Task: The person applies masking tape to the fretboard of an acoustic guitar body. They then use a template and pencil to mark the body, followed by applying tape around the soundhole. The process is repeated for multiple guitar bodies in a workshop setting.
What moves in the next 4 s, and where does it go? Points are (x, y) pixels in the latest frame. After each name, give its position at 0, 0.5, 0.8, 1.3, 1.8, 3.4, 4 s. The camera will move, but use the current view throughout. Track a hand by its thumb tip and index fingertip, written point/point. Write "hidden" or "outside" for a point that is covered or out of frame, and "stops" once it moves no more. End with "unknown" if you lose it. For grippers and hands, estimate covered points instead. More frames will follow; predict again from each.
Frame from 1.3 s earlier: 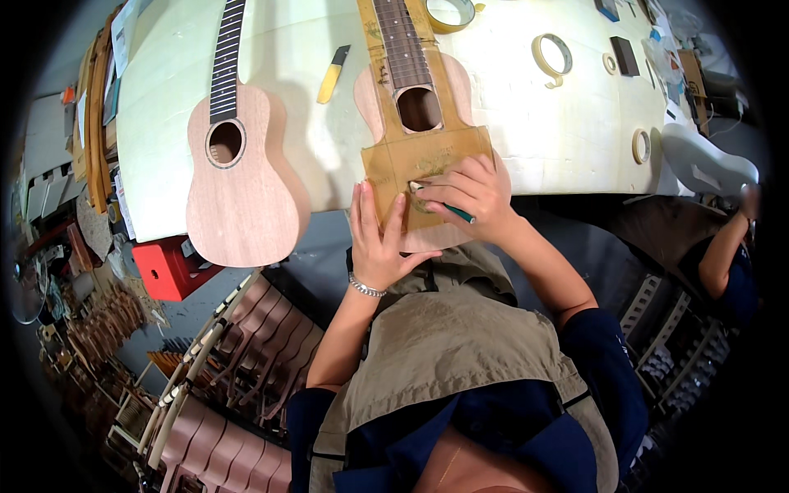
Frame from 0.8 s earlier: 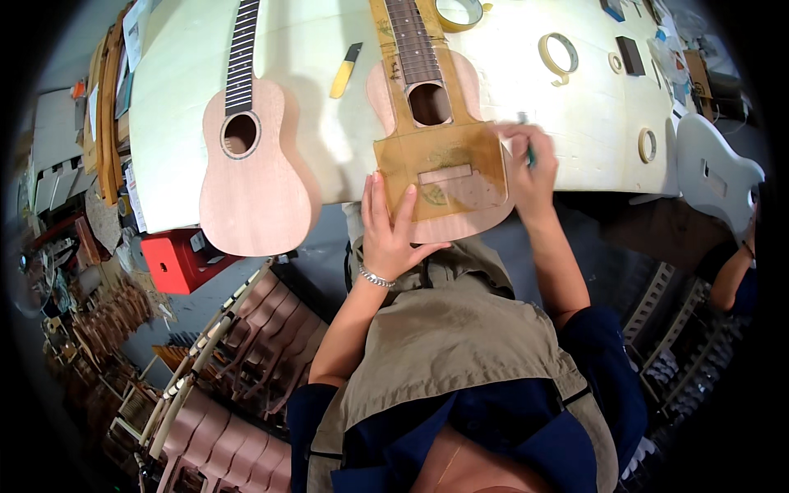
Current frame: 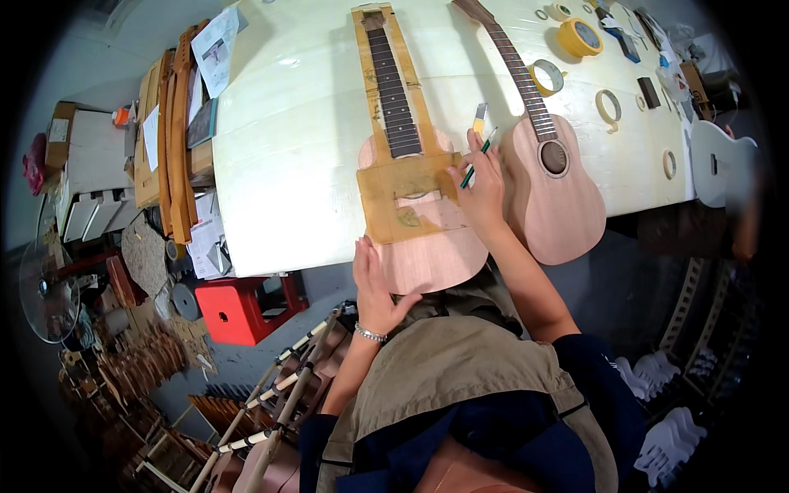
amber plastic guitar template: (407, 170) (420, 200) (423, 198) (425, 196) (410, 186) (630, 158) (630, 158)
green pencil: (477, 160) (456, 207) (464, 238) (452, 219) (490, 191) (633, 139) (633, 139)
cream masking tape roll: (608, 106) (608, 106) (608, 106) (608, 106) (608, 106) (606, 137) (622, 208)
left hand: (420, 288)/(369, 244) (432, 290)/(403, 245) (433, 288)/(405, 244) (434, 287)/(404, 244) (416, 279)/(384, 234) (577, 210)/(567, 201) (550, 232)/(543, 237)
right hand: (451, 172)/(460, 157) (444, 224)/(437, 196) (447, 237)/(441, 224) (443, 224)/(444, 220) (463, 187)/(484, 197) (623, 147)/(609, 122) (598, 210)/(602, 191)

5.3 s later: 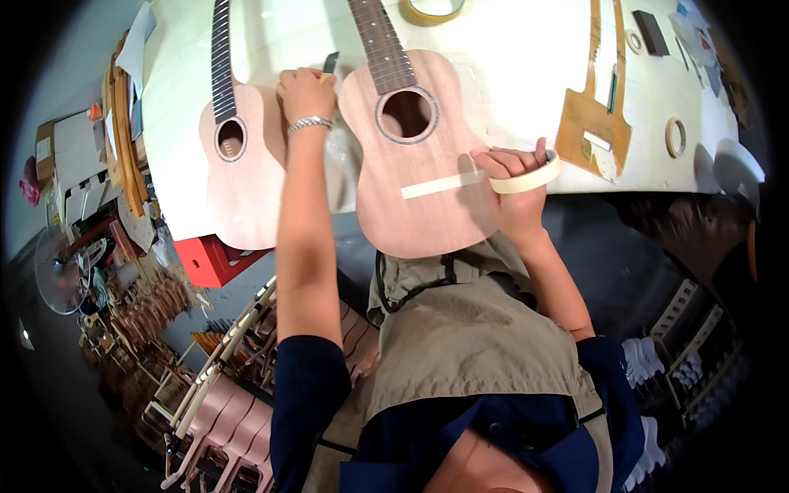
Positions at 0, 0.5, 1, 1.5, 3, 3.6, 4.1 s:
cream masking tape roll: (524, 173) (527, 171) (466, 267) (259, 197) (294, 178) (303, 174) (252, 290)
yellow-handled blade: (325, 73) (455, 210) (439, 194) (200, 183) (204, 187) (254, 211) (271, 208)
left hand: (325, 76)/(312, 73) (443, 190)/(435, 190) (420, 176)/(414, 175) (215, 171)/(211, 169) (231, 198)/(223, 180) (258, 191)/(258, 191) (273, 184)/(271, 185)
right hand: (488, 172)/(477, 156) (486, 172)/(479, 156) (416, 282)/(396, 283) (279, 194)/(283, 173) (312, 170)/(282, 148) (307, 169)/(284, 151) (253, 259)/(235, 255)

